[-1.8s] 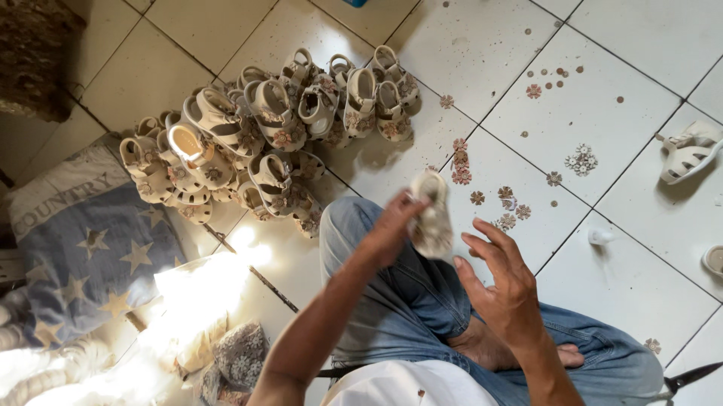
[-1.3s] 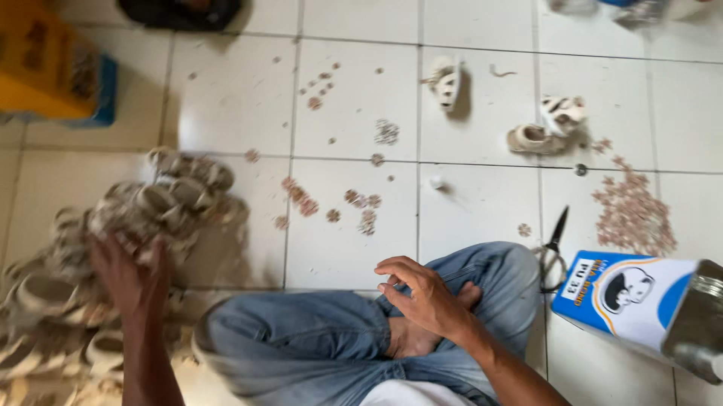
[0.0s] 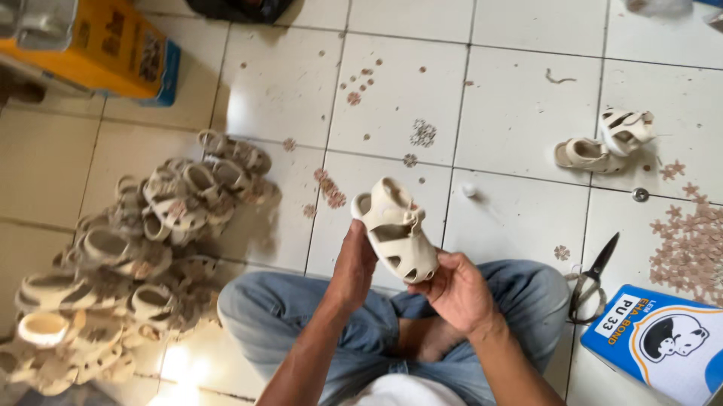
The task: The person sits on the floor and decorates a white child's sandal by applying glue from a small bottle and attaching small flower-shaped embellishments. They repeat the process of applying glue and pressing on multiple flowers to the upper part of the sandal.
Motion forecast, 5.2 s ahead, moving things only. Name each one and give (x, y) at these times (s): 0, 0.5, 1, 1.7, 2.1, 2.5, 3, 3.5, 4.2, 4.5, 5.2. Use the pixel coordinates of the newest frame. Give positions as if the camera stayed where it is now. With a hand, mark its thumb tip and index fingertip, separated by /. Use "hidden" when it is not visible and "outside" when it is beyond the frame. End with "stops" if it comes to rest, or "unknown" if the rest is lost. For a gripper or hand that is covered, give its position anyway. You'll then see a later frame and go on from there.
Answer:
white child's sandal: (395, 231) (378, 298) (391, 321) (391, 310) (404, 315) (402, 313) (397, 313) (395, 325) (395, 309) (383, 290) (368, 267)
left hand: (357, 222)/(380, 206) (353, 260)/(372, 244) (390, 282)/(390, 270) (387, 264)/(394, 260) (397, 274)/(403, 271) (397, 280)/(402, 281) (389, 291)/(398, 289) (388, 314)/(396, 316) (369, 287)/(386, 263) (347, 257)/(402, 261) (335, 243)/(392, 243)
right hand: (443, 254)/(414, 251) (387, 293)/(384, 261) (400, 298)/(397, 278) (434, 343)/(435, 334) (420, 309)/(435, 299) (417, 307)/(423, 297) (419, 321)/(435, 293) (418, 339)/(423, 323) (400, 305)/(421, 291) (446, 267)/(454, 252) (457, 189)/(477, 189)

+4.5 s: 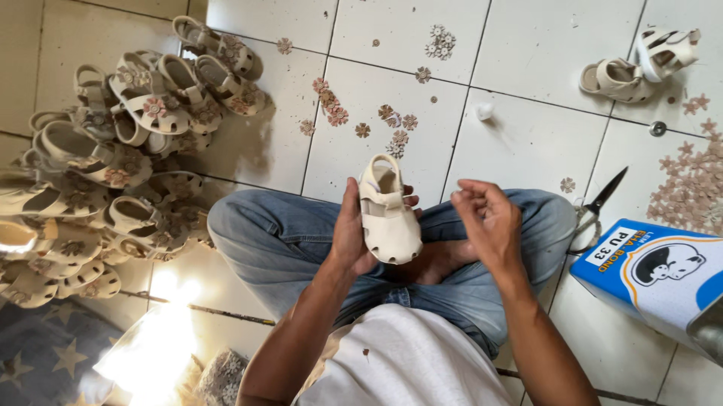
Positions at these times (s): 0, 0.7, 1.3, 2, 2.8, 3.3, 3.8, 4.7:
white child's sandal: (389, 212) (375, 193) (373, 160) (375, 154) (380, 157) stops
small white glue bottle: (485, 113) (484, 123) (477, 218) (449, 224) (431, 227) (426, 228) (443, 230) (445, 221)
left hand: (348, 180)/(406, 187) (336, 164)/(397, 167) (334, 146)/(387, 141) (327, 140)/(375, 127) (332, 144)/(377, 133) stops
right hand: (453, 194)/(460, 180) (466, 117)/(486, 118) (483, 233)/(484, 211) (466, 231)/(479, 214) (452, 232)/(459, 218) (449, 235)/(454, 222) (465, 237)/(474, 221) (460, 225)/(471, 213)

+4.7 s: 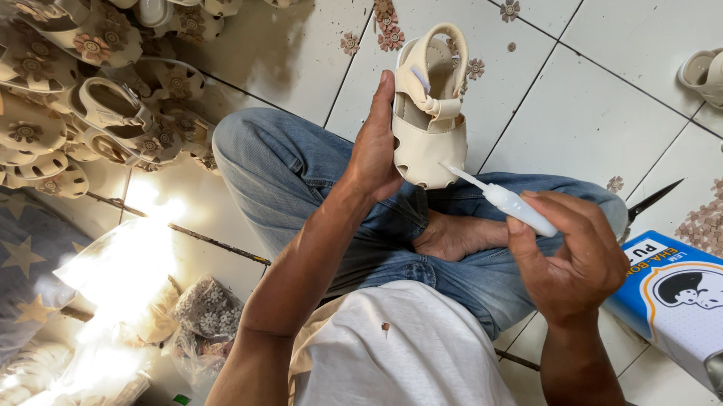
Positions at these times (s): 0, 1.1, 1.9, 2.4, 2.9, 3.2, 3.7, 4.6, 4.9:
white child's sandal: (430, 108) (423, 114) (369, 117) (386, 120) (367, 123) (361, 122) (379, 128) (373, 137) (384, 125)
small white glue bottle: (515, 208) (539, 204) (570, 92) stops
small pinkish flower embellishment: hidden hidden (454, 89) (454, 89) (454, 89) (454, 92) (476, 116) (459, 115) (459, 115)
small taupe flower embellishment: (509, 10) (509, 10) (509, 10) (509, 10) (509, 10) (509, 10) (509, 10) (507, 9) (493, 42)
left hand: (383, 78)/(434, 79) (380, 81)/(440, 91) (330, 87)/(382, 86) (349, 93)/(396, 97) (328, 97)/(380, 104) (322, 97)/(373, 102) (341, 101)/(392, 111) (339, 106)/(390, 118) (348, 96)/(394, 99)
right hand: (512, 209)/(532, 200) (527, 211)/(545, 195) (543, 89)/(564, 86) (529, 127)/(536, 123) (449, 98)/(458, 91) (446, 100)/(451, 85) (474, 116)/(474, 109) (490, 11)/outside (486, 48)/(487, 45)

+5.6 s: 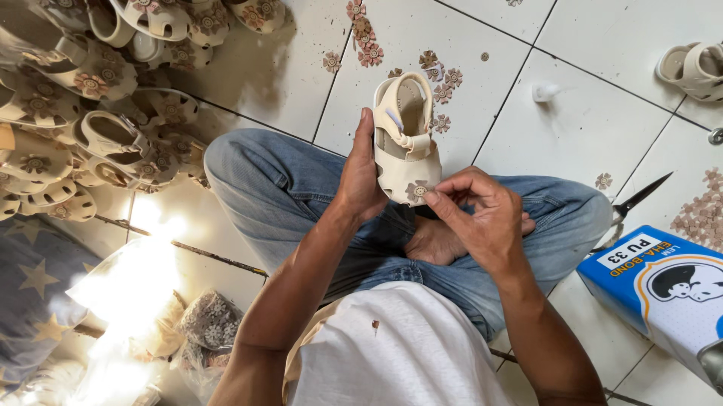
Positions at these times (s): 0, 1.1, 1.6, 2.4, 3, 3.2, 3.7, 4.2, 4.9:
white child's sandal: (406, 139) (410, 143) (419, 166) (436, 198) (435, 201) (434, 199) (430, 177) (418, 191) (389, 152)
small taupe flower embellishment: (418, 192) (422, 187) (421, 207) (422, 240) (418, 238) (418, 236) (413, 233) (409, 230) (392, 184)
left hand: (363, 115)/(413, 115) (368, 117)/(412, 116) (387, 130)/(433, 142) (419, 153)/(446, 179) (421, 152)/(443, 182) (419, 151)/(440, 178) (406, 141)/(426, 160) (404, 147)/(425, 167) (358, 117)/(414, 140)
right hand: (429, 197)/(435, 190) (431, 190)/(440, 185) (438, 207)/(439, 180) (421, 248)/(421, 237) (426, 242)/(421, 238) (420, 243)/(416, 237) (413, 220)/(418, 195) (406, 231)/(407, 229) (512, 128)/(527, 119)

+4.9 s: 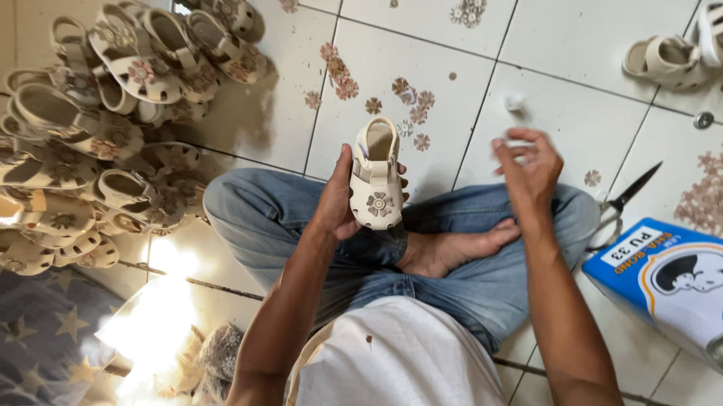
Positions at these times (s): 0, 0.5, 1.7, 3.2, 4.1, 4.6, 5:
white child's sandal: (376, 174) (370, 168) (410, 200) (414, 205) (417, 204) (413, 207) (409, 208)
small white glue bottle: (515, 104) (523, 109) (475, 220) (475, 228) (492, 230) stops
left hand: (343, 145)/(398, 160) (337, 147)/(379, 147) (384, 179)/(395, 172) (391, 184)/(399, 181) (392, 180)/(403, 177) (389, 182)/(401, 179) (380, 179)/(401, 173)
right hand: (493, 138)/(507, 128) (498, 96)/(521, 96) (488, 223)/(499, 206) (489, 237)/(500, 218) (502, 233)/(517, 221) (492, 234)/(504, 219) (494, 234)/(507, 220)

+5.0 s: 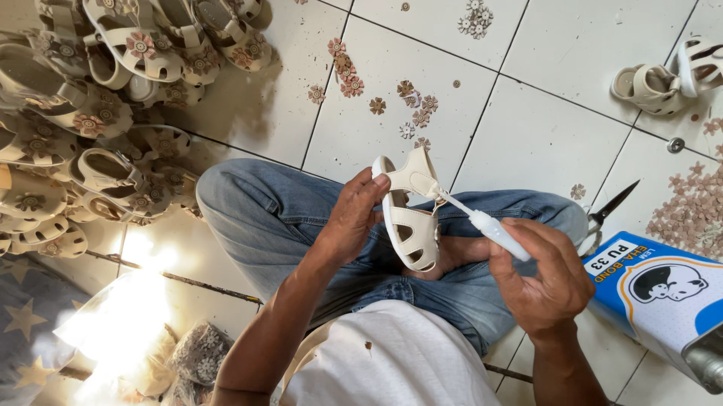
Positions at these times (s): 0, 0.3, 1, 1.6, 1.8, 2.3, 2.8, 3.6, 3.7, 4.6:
white child's sandal: (409, 210) (411, 210) (410, 213) (408, 213) (405, 211) (359, 190) (351, 186) (350, 199) (351, 200) (373, 201)
small white glue bottle: (497, 233) (487, 230) (491, 234) (489, 234) (484, 230) (512, 125) (517, 104) hidden hidden (518, 100)
bunch of small silvery flower embellishments: (476, 19) (476, 19) (476, 19) (476, 19) (476, 19) (476, 19) (476, 19) (476, 19) (469, 26) (453, 164)
left hand: (383, 178)/(401, 175) (386, 180)/(400, 178) (385, 186)/(397, 179) (384, 185)/(396, 177) (383, 183)/(394, 178) (330, 168)/(348, 160) (320, 168)/(336, 160) (319, 180)/(342, 171) (320, 178)/(343, 173) (344, 183)/(361, 171)
right hand: (496, 238)/(511, 225) (489, 236)/(503, 220) (489, 241)/(506, 224) (488, 240)/(502, 223) (485, 241)/(498, 224) (503, 129)/(515, 122) (500, 96)/(518, 103) (471, 31)/outside (469, 39)/(466, 20) (456, 174)/(452, 156)

